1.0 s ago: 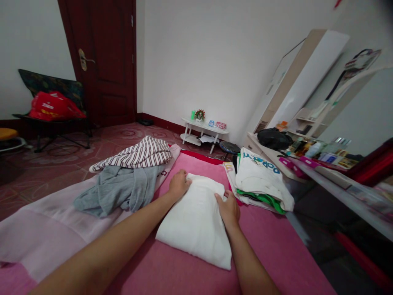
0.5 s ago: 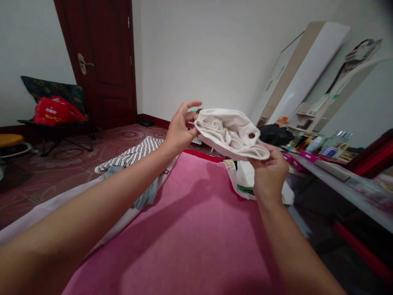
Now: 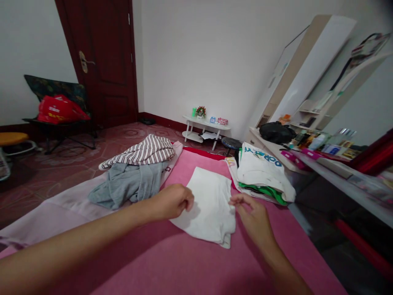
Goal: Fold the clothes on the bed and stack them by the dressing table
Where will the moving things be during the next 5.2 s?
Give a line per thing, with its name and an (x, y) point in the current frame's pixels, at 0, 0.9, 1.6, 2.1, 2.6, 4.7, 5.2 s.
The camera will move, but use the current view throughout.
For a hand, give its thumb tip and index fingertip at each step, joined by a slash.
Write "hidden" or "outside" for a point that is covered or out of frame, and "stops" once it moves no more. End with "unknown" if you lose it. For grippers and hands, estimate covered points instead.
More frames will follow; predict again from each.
white garment: (208, 205) (206, 208) (206, 205) (204, 207) (217, 197) (262, 165) (266, 167)
left hand: (181, 205)/(189, 213) (210, 198)/(210, 186) (213, 225)/(206, 192) (191, 198)/(185, 188) (223, 245)/(231, 219) (217, 220)/(224, 212) (216, 222)/(224, 218)
right hand: (238, 208)/(230, 202) (209, 177)/(207, 172) (211, 205)/(218, 193) (226, 204)/(235, 197) (218, 195)/(222, 190) (256, 169)/(255, 162) (282, 168)/(290, 167)

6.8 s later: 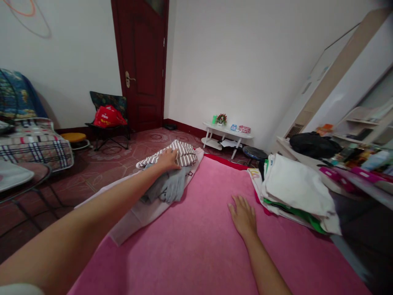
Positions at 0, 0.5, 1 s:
striped T-shirt: (173, 154) (181, 149) (224, 206)
left hand: (182, 166)/(180, 149) (182, 144)/(182, 146) unknown
right hand: (232, 204)/(233, 197) (233, 205)/(234, 198) (274, 207)/(264, 203)

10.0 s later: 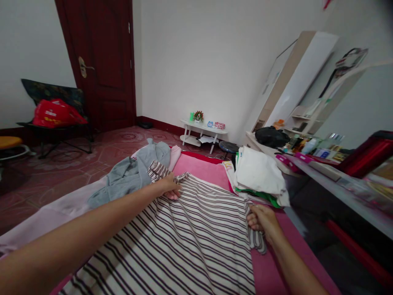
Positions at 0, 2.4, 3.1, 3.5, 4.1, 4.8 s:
striped T-shirt: (187, 238) (192, 218) (192, 220) (192, 220) (193, 220) (181, 226)
grey garment: (126, 177) (126, 177) (128, 163) (123, 168) (115, 173) (115, 173)
left hand: (182, 188)/(177, 178) outside (131, 174)/(140, 171) (118, 189)/(119, 191) (143, 259)/(174, 258) (93, 239)/(109, 251)
right hand: (245, 206)/(247, 211) (217, 264)/(207, 254) (195, 233)/(191, 238) (195, 233)/(190, 236) (195, 233)/(191, 238) (208, 247)/(202, 246)

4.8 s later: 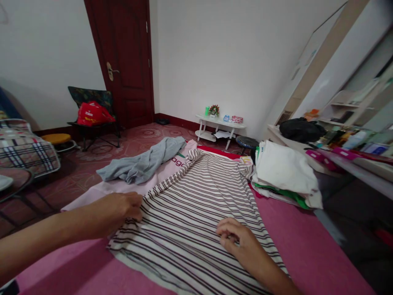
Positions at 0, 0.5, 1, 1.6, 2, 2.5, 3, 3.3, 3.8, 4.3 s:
striped T-shirt: (200, 215) (204, 218) (202, 217) (203, 206) (201, 204) (199, 206) (191, 208) (194, 205) (196, 204) (193, 213)
left hand: (127, 216)/(140, 226) (137, 243)/(134, 253) (154, 242)/(161, 238) (204, 175)/(205, 166) (193, 162)/(193, 157) (193, 162)/(191, 154) (186, 166)/(187, 157) (180, 152)/(182, 144) (183, 138)/(182, 138) (207, 136)/(204, 133)
right hand: (226, 237)/(220, 235) (280, 272)/(273, 248) (272, 251)/(264, 239) (222, 178)/(222, 172) (234, 171)/(235, 170) (231, 173)/(233, 170) (222, 185)/(223, 177) stops

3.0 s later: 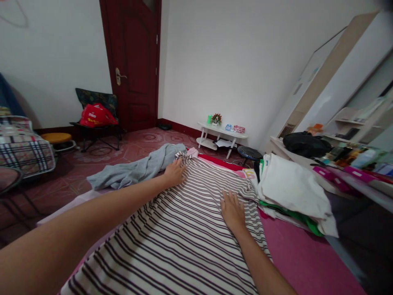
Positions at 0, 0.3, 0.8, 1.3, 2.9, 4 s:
striped T-shirt: (187, 225) (192, 222) (194, 221) (190, 231) (211, 221) (210, 244)
left hand: (185, 177)/(187, 167) (180, 160)/(182, 152) (184, 147)/(183, 146) (210, 147)/(207, 143) outside (188, 197)/(195, 192)
right hand: (224, 201)/(225, 191) (224, 201)/(224, 192) (225, 201)/(224, 193) (225, 201)/(226, 193) (218, 182)/(220, 180) (213, 200)/(210, 190)

